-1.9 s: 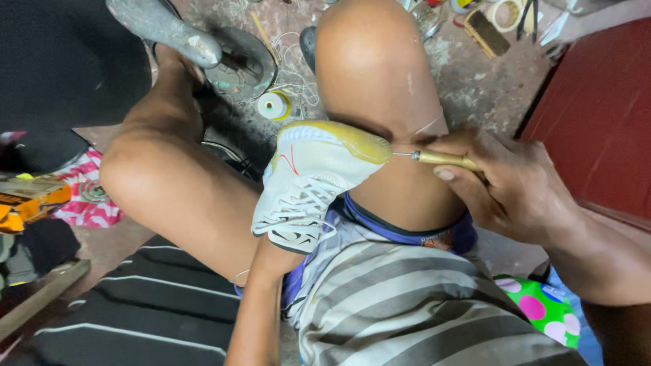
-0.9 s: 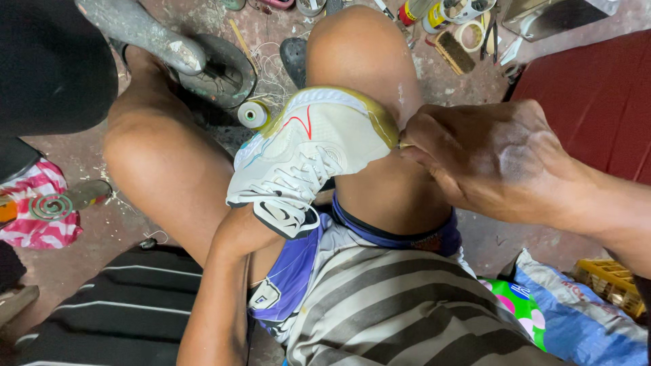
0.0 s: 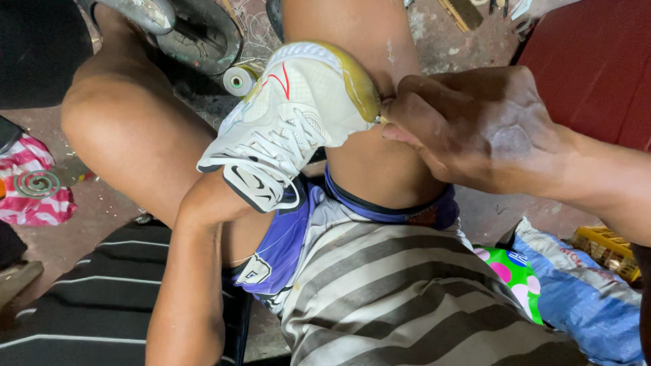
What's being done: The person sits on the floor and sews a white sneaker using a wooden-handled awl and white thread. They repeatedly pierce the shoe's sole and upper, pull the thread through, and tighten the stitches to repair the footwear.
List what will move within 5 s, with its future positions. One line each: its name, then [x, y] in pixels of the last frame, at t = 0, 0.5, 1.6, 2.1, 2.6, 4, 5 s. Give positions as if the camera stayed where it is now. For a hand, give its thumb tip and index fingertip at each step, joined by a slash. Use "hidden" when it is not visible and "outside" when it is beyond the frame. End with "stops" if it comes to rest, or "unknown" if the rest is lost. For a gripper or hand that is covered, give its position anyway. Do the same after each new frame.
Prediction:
white sneaker with gum sole: [291, 120] [291, 148] [281, 166] [289, 177] [349, 97] [301, 165] [328, 120]
wooden-handled awl: [384, 120] hidden [392, 103] hidden hidden [397, 139] [431, 137]
white thread: [354, 155] hidden hidden [380, 120] [378, 123] [366, 136] [362, 114]
left hand: [278, 184]/[289, 151] [278, 196]/[278, 177] [265, 202]/[272, 177] [251, 255]/[258, 232] [406, 127]/[394, 86] [406, 89]/[402, 72] [407, 100]/[407, 90]
right hand: [388, 136]/[404, 115] [417, 115]/[413, 91] [392, 122]/[440, 88] [420, 104]/[454, 90] [422, 124]/[456, 110] [421, 146]/[427, 127] [414, 147]/[412, 101]

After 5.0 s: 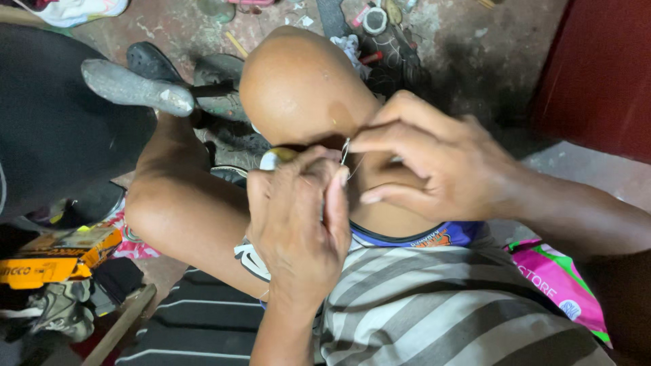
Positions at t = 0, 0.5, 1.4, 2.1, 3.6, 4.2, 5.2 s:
white sneaker with gum sole: [267, 213] [277, 218] [277, 218] [277, 218] [308, 223] [300, 228] [294, 214]
wooden-handled awl: [412, 170] [431, 164] hidden hidden [401, 133] [390, 153] [388, 145]
white thread: [347, 158] [374, 182] [375, 181] [376, 202] [404, 124] [378, 162] [285, 281]
left hand: [341, 172]/[332, 170] [353, 219]/[356, 186] [396, 212]/[353, 140] [398, 203]/[345, 131] [263, 316]/[270, 334] [308, 260]/[296, 256] [288, 277]/[290, 301]
right hand: [380, 196]/[369, 154] [391, 183]/[396, 175] [484, 47]/[475, 37] [407, 190]/[396, 157] [363, 169]/[364, 116] [356, 181]/[354, 134] [352, 169]/[348, 120]

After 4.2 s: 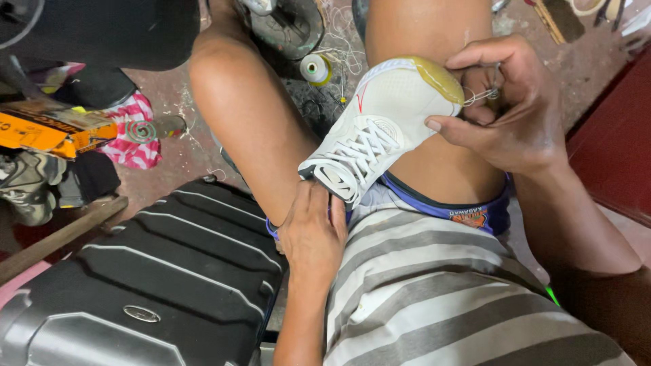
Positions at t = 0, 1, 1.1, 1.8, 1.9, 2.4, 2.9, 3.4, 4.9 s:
white sneaker with gum sole: [384, 127] [372, 119] [374, 117] [369, 135] [374, 130] [377, 138] [377, 138] [370, 136] [379, 127]
wooden-handled awl: [490, 95] [499, 83] [504, 83] [462, 118] [467, 112] [471, 129] [531, 125] [437, 107] [446, 79]
white thread: [476, 99] [318, 197] [309, 207] [304, 199] [307, 193] [431, 134] [423, 127] [406, 126] [286, 169]
left hand: [337, 192]/[327, 183] [305, 204]/[295, 230] [286, 219]/[288, 235] [292, 202]/[284, 227] [297, 204]/[286, 224] [308, 199]/[302, 221] [306, 196]/[300, 223] [278, 195]/[290, 219] [297, 154]/[242, 134]
right hand: [433, 119]/[465, 61] [434, 105]/[466, 45] [427, 106]/[464, 46] [413, 130]/[428, 76] [414, 130]/[430, 73] [459, 138]/[459, 56] [464, 164]/[495, 71] [405, 138]/[417, 81] [400, 126]/[415, 52]

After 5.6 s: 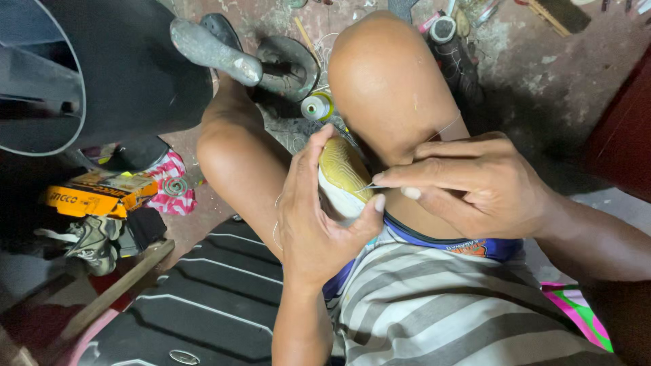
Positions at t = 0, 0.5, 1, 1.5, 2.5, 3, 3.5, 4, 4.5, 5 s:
white sneaker with gum sole: [344, 185] [343, 192] [357, 187] [354, 181] [333, 213] [365, 174] [369, 177] [368, 182] [367, 180] [373, 170]
wooden-handled awl: [392, 186] [372, 193] [387, 186] [389, 175] [400, 196] [444, 225] stops
white thread: [277, 224] [277, 224] [277, 224] [277, 224] [277, 224] [277, 224] [277, 224] [296, 249] [304, 251] [258, 252]
left hand: [380, 198]/[325, 128] [381, 202]/[323, 135] [384, 195]/[336, 128] [389, 185]/[343, 129] [251, 250]/[230, 217] [288, 264]/[284, 260] [313, 238]/[308, 233] [283, 274]/[278, 275] [304, 263]/[298, 253] [241, 284]/[243, 275]
right hand: [411, 189]/[389, 174] [406, 196]/[376, 182] [450, 199]/[401, 173] [447, 199]/[408, 168] [410, 206]/[389, 159] [337, 236]/[324, 218] [357, 237]/[355, 209] [349, 202]/[351, 195] [354, 191]/[354, 191] [348, 195]/[350, 186]

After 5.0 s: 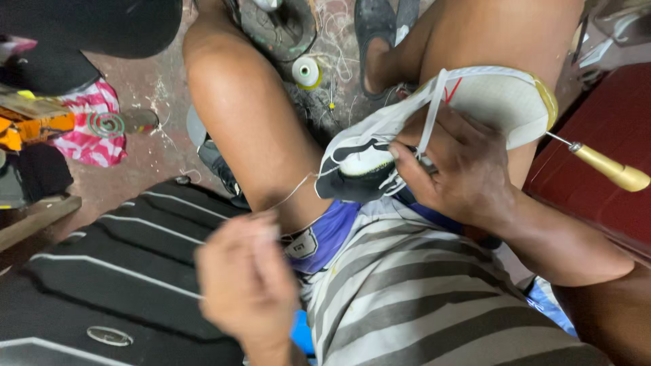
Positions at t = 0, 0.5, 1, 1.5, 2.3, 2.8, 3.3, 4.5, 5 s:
white sneaker with gum sole: [432, 127] [439, 129] [435, 127] [438, 131] [401, 148] [402, 143] [419, 144] [390, 142] [385, 135]
wooden-handled awl: [604, 165] [604, 165] [604, 165] [604, 165] [604, 165] [604, 165] [604, 165] [539, 162] hidden
white thread: [293, 191] [330, 170] [334, 166] [331, 175] [528, 122] [528, 122] [528, 122] [528, 122] hidden
left hand: [259, 227]/[265, 216] [350, 177]/[339, 174] [342, 186]/[348, 169] [348, 220]/[353, 221] [356, 202]/[352, 182] [364, 195]/[360, 165] [374, 219]/[373, 191] [345, 193]/[350, 175] [340, 192]/[345, 177]
right hand: [396, 150]/[406, 139] [392, 153]/[403, 146] [387, 156]/[398, 148] [375, 178]/[382, 163] [378, 213]/[366, 192] [367, 217]/[360, 196] [377, 241]/[375, 212] [513, 173]/[531, 171] [518, 144]/[543, 142]

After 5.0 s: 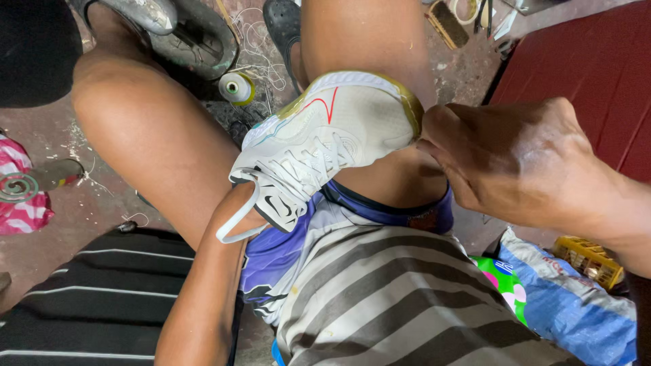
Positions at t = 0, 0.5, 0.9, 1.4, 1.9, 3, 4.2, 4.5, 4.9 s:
white sneaker with gum sole: [323, 140] [319, 149] [311, 144] [312, 145] [306, 141] [284, 163] [306, 131] [304, 131] [296, 130]
wooden-handled awl: hidden hidden hidden hidden hidden [437, 110] [450, 141] [429, 122] [451, 139]
white thread: hidden hidden hidden hidden hidden [402, 144] [388, 151] [399, 141] [389, 145]
left hand: [290, 208]/[293, 190] [294, 214]/[297, 197] [259, 186]/[280, 173] [285, 208]/[292, 190] [274, 190]/[281, 173] [258, 202]/[266, 184] [394, 146]/[391, 113] [392, 144]/[390, 113] [386, 139]/[382, 102]
right hand: [432, 142]/[453, 138] [419, 155]/[439, 141] [407, 156]/[423, 148] [409, 161]/[410, 155] [401, 141]/[421, 146] [402, 141]/[451, 96] [412, 134]/[405, 153] [448, 148]/[426, 130] [455, 142]/[438, 156]

